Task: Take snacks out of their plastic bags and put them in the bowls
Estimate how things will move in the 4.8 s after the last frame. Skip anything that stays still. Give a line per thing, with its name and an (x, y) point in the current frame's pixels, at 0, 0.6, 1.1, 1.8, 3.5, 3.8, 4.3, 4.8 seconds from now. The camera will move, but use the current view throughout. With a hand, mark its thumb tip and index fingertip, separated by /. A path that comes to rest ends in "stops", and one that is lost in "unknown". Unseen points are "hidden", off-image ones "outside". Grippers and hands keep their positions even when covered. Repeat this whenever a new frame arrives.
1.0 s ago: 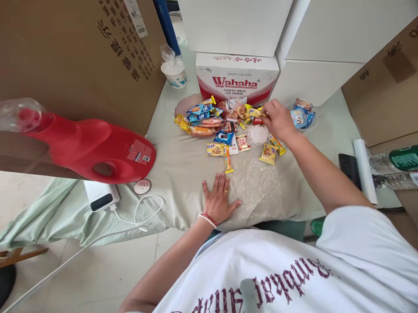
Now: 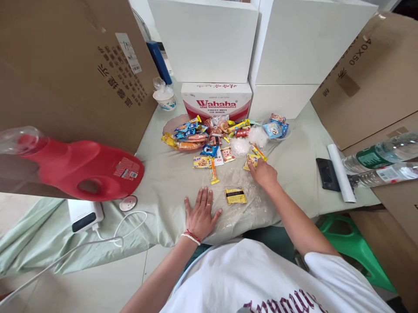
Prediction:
yellow cookie packet: (251, 162) (240, 182) (236, 192) (234, 197) (231, 196) (230, 197) (239, 195) (231, 191)
clear plastic wrap: (245, 205) (245, 205) (245, 205) (231, 207) (234, 196) (236, 197) (241, 197) (235, 193)
left hand: (219, 209)/(213, 191) (222, 210)/(214, 191) (223, 210)/(214, 190) (205, 237)/(215, 217) unknown
right hand: (248, 165)/(255, 164) (245, 189)/(243, 175) (238, 200)/(232, 188) (251, 221)/(245, 220) (231, 204)/(230, 205) (231, 206)/(228, 206) (247, 197)/(239, 191) (240, 189)/(242, 190)

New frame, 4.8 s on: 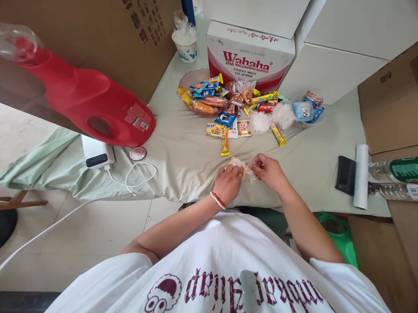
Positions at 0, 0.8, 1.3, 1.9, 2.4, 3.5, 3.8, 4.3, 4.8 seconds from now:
yellow cookie packet: (239, 167) (258, 154) (309, 105) (314, 104) (316, 122) (375, 76) stops
clear plastic wrap: (244, 170) (259, 155) (309, 106) (313, 105) (315, 124) hidden hidden hidden hidden
small blue bowl of snacks: (308, 111) (308, 111) (308, 111) (306, 109) (308, 128) (366, 86) stops
clear plastic wrap: hidden hidden hidden hidden hidden hidden (288, 141) (280, 147) (266, 156)
crumpled wad of plastic wrap: (283, 115) (283, 115) (283, 115) (283, 115) (283, 115) (293, 117) (288, 119) stops
yellow and orange snack bar: (279, 136) (279, 136) (279, 136) (279, 136) (274, 148) (269, 134) (267, 131) stops
left hand: (240, 176)/(243, 172) (207, 187)/(215, 184) (208, 186)/(214, 182) (209, 186)/(215, 183) (278, 156)/(289, 144) (290, 130)/(300, 111) (248, 144)/(252, 142) (232, 166)/(232, 166) (250, 150)/(242, 151)
right hand: (249, 167)/(251, 169) (267, 158)/(261, 150) (325, 95)/(320, 94) (302, 123)/(304, 120) (306, 146)/(302, 145) (339, 106)/(333, 108) (321, 126)/(315, 127) (282, 152)/(279, 156) (286, 173)/(286, 174)

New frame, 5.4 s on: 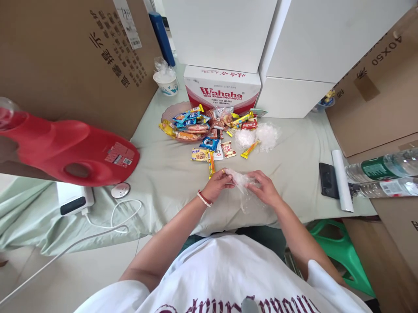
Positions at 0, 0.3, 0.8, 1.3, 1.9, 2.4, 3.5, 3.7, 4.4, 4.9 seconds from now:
clear plastic wrap: (242, 185) (235, 183) (237, 184) (242, 173) (234, 188) (241, 187) (231, 193) (229, 193) (236, 196) (236, 196)
crumpled wad of plastic wrap: (266, 136) (266, 136) (266, 136) (266, 136) (266, 136) (266, 136) (266, 136) (266, 136) (266, 136) (254, 138)
left hand: (235, 175)/(231, 175) (234, 177)/(230, 180) (218, 175)/(218, 180) (216, 179)/(214, 175) (216, 182)/(210, 190) (209, 186)/(216, 185) (205, 182)/(211, 179) (218, 188)/(219, 177) (223, 195)/(220, 178) (223, 195)/(220, 178)
right hand: (247, 183)/(248, 177) (242, 174)/(242, 178) (260, 172)/(249, 175) (267, 177)/(272, 175) (264, 197)/(257, 199) (280, 175)/(274, 173) (224, 208)/(220, 202) (220, 206)/(216, 204) (275, 138)/(287, 130) (262, 136)/(262, 133)

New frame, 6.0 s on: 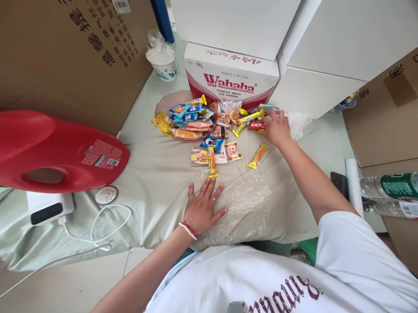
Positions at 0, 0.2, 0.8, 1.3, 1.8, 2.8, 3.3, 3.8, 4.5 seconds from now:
clear plastic wrap: (242, 205) (242, 205) (242, 205) (242, 205) (238, 208) (218, 197) (246, 201) (237, 199) (223, 196)
red and white snack packet: (256, 125) (261, 123) (230, 195) (234, 204) (238, 206) (224, 201) (233, 198) (235, 198) (223, 197)
left hand: (225, 208)/(223, 187) (227, 209)/(223, 185) (219, 202)/(223, 184) (215, 204)/(219, 189) (216, 230)/(217, 209) (206, 192)/(201, 190) (228, 204)/(235, 199) (229, 209)/(236, 198) (202, 145)/(202, 140)
right hand: (262, 126)/(262, 121) (268, 124)/(266, 121) (232, 197)/(229, 182) (240, 214)/(235, 196) (263, 226)/(255, 223) (230, 203)/(222, 200) (237, 216)/(227, 211) (242, 193)/(243, 193) (227, 201)/(218, 191)

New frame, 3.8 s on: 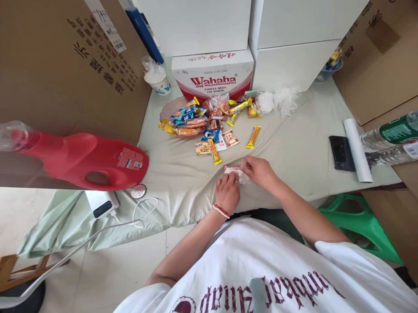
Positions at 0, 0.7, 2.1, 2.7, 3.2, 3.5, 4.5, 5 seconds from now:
clear plastic wrap: (240, 175) (228, 175) (291, 165) (262, 168) (268, 169) (293, 150) (316, 101) (316, 101)
red and white snack packet: (236, 173) (227, 175) (292, 165) (262, 168) (268, 169) (293, 150) (316, 101) (316, 101)
pink translucent bowl: (180, 117) (181, 117) (241, 105) (273, 174) (273, 179) (299, 154) (316, 97) (316, 97)
bunch of assorted snack packets: (187, 120) (189, 115) hidden (228, 125) stops
clear plastic wrap: hidden hidden hidden hidden hidden hidden (286, 103) (278, 164)
left hand: (235, 185)/(240, 176) (201, 136)/(200, 132) (203, 117)/(212, 121) (261, 198)/(264, 199) (207, 196)/(208, 190) (209, 195)/(209, 188) (199, 196)/(201, 192) (245, 162)/(253, 174)
right hand: (242, 168)/(243, 169) (232, 179)/(223, 172) (298, 166)/(296, 160) (263, 165)/(260, 161) (292, 174)/(292, 174) (316, 163)/(316, 162) (291, 112)/(293, 108) (283, 180)/(281, 168)

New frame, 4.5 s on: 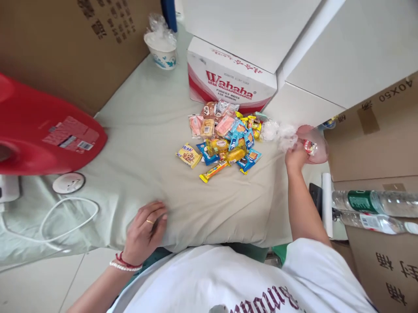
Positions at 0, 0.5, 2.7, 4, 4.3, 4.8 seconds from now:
clear plastic wrap: (288, 142) (262, 226) (275, 239) (244, 239) (255, 235) (247, 230)
left hand: (164, 217)/(169, 213) (235, 191)/(237, 204) (239, 208)/(246, 217) (222, 212)/(224, 202) (216, 219)/(216, 192) (211, 212)/(214, 191)
right hand: (290, 152)/(291, 148) (268, 223)/(267, 207) (240, 204)/(240, 203) (256, 196)/(254, 203) (263, 207)/(261, 211) (249, 163)/(252, 163)

